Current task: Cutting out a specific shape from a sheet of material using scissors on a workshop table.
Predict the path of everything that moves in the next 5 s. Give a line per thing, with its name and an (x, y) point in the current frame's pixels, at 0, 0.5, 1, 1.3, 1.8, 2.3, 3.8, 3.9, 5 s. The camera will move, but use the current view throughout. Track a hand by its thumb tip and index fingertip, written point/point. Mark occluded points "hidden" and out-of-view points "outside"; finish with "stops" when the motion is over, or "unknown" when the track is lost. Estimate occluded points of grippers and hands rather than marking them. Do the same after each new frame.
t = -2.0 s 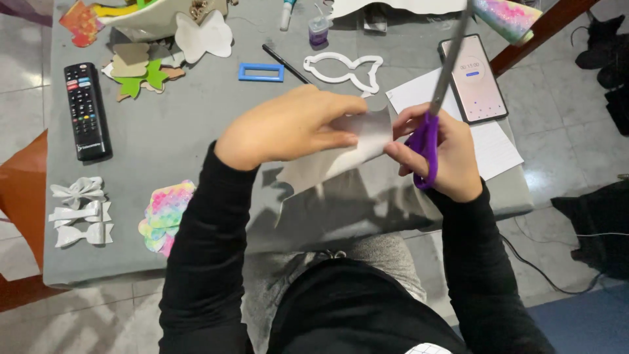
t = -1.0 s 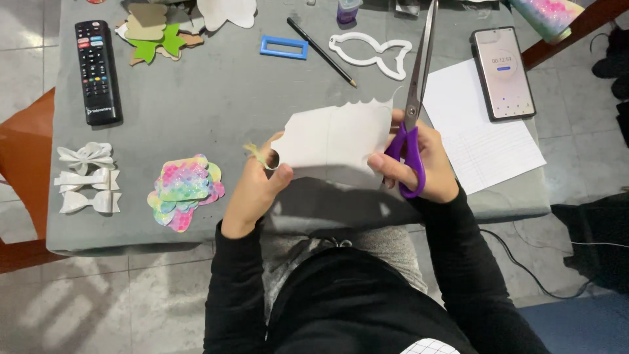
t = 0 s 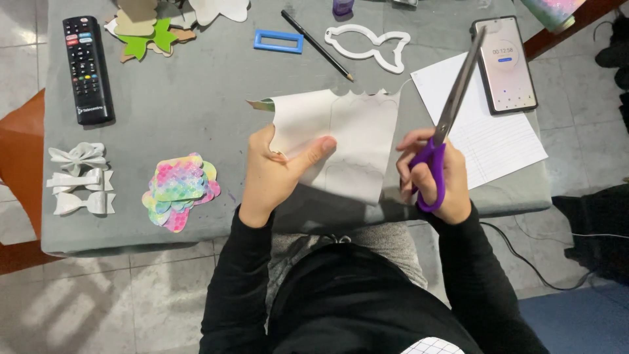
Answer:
purple-handled scissors: (441, 133) (400, 171) (404, 171) (403, 172) (405, 174) (411, 178) (411, 177) (397, 174) (395, 187)
white sheet with rainbow reverse: (337, 138) (339, 151) (344, 159) (343, 160) (344, 158) (340, 156) (334, 123) (335, 117) (315, 121)
left hand: (343, 142)/(314, 137) (354, 154)/(310, 157) (336, 167)/(319, 151) (335, 168)/(318, 152) (336, 167)/(309, 154) (333, 167)/(316, 146) (334, 133)/(327, 62) (325, 90)/(279, 24) (372, 152)/(346, 119)
right hand: (411, 170)/(399, 146) (378, 216)/(366, 174) (373, 207)/(375, 184) (374, 206)/(378, 186) (375, 209)/(386, 197) (388, 220)/(400, 212) (406, 227)/(418, 218) (389, 211)/(396, 215) (385, 227)/(382, 228)

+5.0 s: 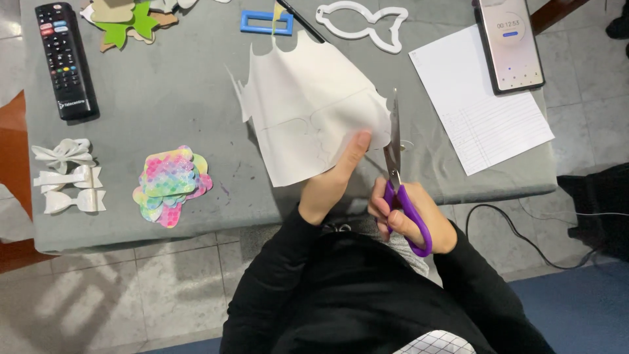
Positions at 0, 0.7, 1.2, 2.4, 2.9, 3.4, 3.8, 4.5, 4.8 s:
purple-handled scissors: (395, 177) (397, 176) (395, 176) (414, 190) (422, 195) (426, 195) (427, 193) (397, 180) (395, 181)
white sheet with rainbow reverse: (310, 110) (314, 117) (315, 122) (322, 117) (331, 113) (333, 112) (339, 115) (318, 144) (321, 146)
left hand: (371, 140)/(342, 106) (372, 152)/(355, 128) (365, 158)/(361, 146) (367, 173)/(376, 171) (362, 179)/(379, 175) (363, 179)/(379, 177) (365, 170)/(359, 139) (354, 175)/(365, 215) (355, 176)/(367, 215)
right hand: (385, 220)/(382, 220) (391, 220)/(375, 209) (390, 224)/(377, 214) (414, 246)/(421, 225) (423, 246)/(441, 223) (432, 249)/(458, 220) (434, 246)/(462, 217) (392, 226)/(362, 213) (382, 222)/(360, 203)

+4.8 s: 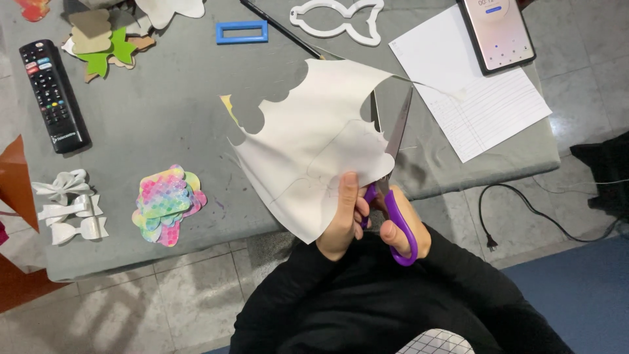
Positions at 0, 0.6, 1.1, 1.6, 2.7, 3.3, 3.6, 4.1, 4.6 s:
purple-handled scissors: (384, 179) (395, 182) (404, 181) (411, 179) (436, 189) (396, 176) (387, 184) (398, 186) (409, 183)
white sheet with rainbow reverse: (313, 148) (315, 144) (317, 139) (315, 138) (318, 131) (332, 140) (329, 141) (327, 144) (325, 147)
left hand: (349, 175)/(366, 212) (349, 174)/(346, 150) (370, 169)/(343, 140) (365, 170)/(348, 143) (347, 182)/(331, 137) (355, 177)/(370, 209) (351, 178)/(359, 206) (345, 178)/(370, 207) (350, 179)/(329, 154)
right hand: (372, 223)/(353, 203) (391, 238)/(386, 225) (393, 239)/(396, 220) (412, 242)/(413, 216) (453, 249)/(489, 204) (392, 228)/(367, 214) (372, 214)/(356, 187) (387, 224)/(374, 216) (395, 234)/(405, 218)

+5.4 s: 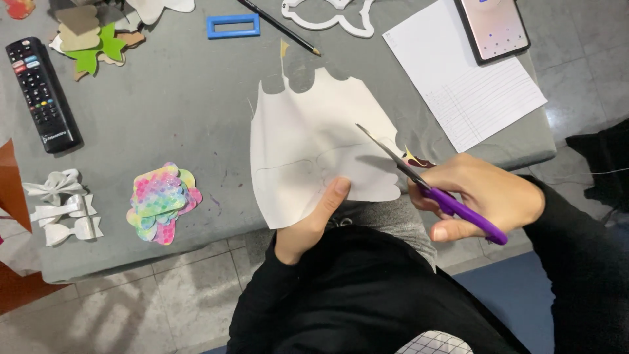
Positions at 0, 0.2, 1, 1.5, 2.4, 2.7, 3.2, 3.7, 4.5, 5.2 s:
purple-handled scissors: (421, 183) (424, 182) (409, 181) (407, 181) (405, 182) (413, 182) (409, 178) (411, 175) (417, 183) (397, 180)
white sheet with rainbow reverse: (322, 148) (322, 147) (325, 155) (342, 147) (347, 149) (348, 148) (338, 146) (333, 150) (327, 142) (321, 131)
left hand: (343, 178)/(327, 144) (340, 180)/(327, 149) (353, 184)/(353, 167) (336, 190)/(362, 180) (352, 209)/(367, 205) (335, 205)/(326, 185) (365, 181)/(381, 194) (363, 177)/(371, 173) (354, 187)/(324, 151) (372, 169)/(342, 138)
right hand: (432, 237)/(440, 210) (438, 242)/(457, 209) (421, 238)/(414, 215) (395, 213)/(368, 206) (389, 208)/(362, 193) (392, 218)/(384, 217) (382, 225)/(383, 216) (395, 219)/(392, 210) (405, 237)/(418, 220) (386, 235)/(384, 213)

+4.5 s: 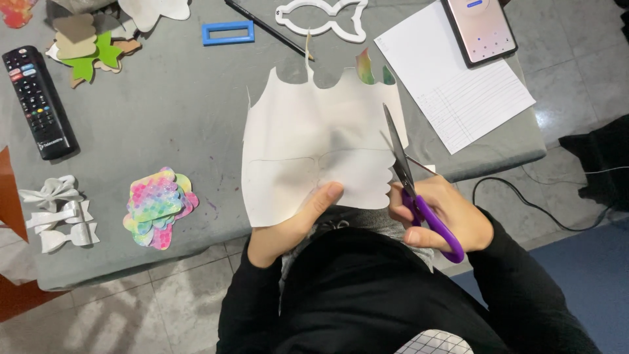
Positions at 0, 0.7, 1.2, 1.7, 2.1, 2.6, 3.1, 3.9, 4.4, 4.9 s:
purple-handled scissors: (409, 187) (390, 184) (394, 188) (402, 196) (403, 197) (391, 197) stops
white sheet with rainbow reverse: (320, 148) (314, 137) (315, 128) (316, 127) (315, 127) (323, 130) (320, 130) (330, 131) stops
left hand: (347, 191)/(318, 156) (364, 173)/(335, 143) (366, 169)/(329, 143) (365, 175)/(328, 150) (351, 181)/(315, 152) (349, 171)/(316, 130) (347, 173)/(318, 133) (356, 183)/(329, 139) (341, 166)/(325, 140) (343, 167)/(326, 133)
right hand: (397, 239)/(411, 223) (379, 238)/(377, 217) (384, 243)/(398, 224) (396, 250)/(417, 228) (395, 249)/(420, 230) (386, 251)/(404, 229) (385, 250)/(409, 231) (383, 250)/(407, 230) (380, 249)/(402, 231) (377, 245)/(398, 225)

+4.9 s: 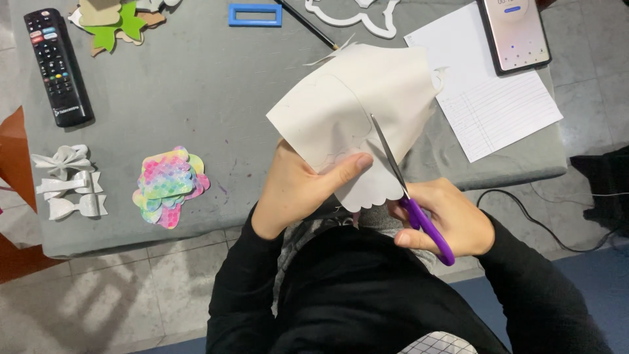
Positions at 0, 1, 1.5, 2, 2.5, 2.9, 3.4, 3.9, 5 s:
purple-handled scissors: (405, 192) (406, 192) (387, 165) (389, 159) (391, 166) (386, 170) (385, 167) (393, 172) (387, 197)
white sheet with rainbow reverse: (354, 116) (365, 119) (378, 85) (386, 87) (379, 101) (378, 101) (379, 108) (377, 116) (369, 105)
left hand: (366, 158)/(351, 122) (377, 165)/(364, 133) (357, 151)/(343, 127) (375, 144)/(361, 168) (369, 154)/(355, 156) (364, 158)/(363, 171) (369, 144)/(364, 149) (376, 150)/(366, 143) (353, 126)/(329, 153)
right hand: (388, 241)/(409, 224) (386, 237)/(407, 226) (350, 201)/(364, 196) (361, 202)/(358, 192) (370, 213)/(373, 200) (356, 213)/(369, 200) (361, 213)/(357, 191) (370, 220)/(372, 200) (407, 246)/(371, 241)

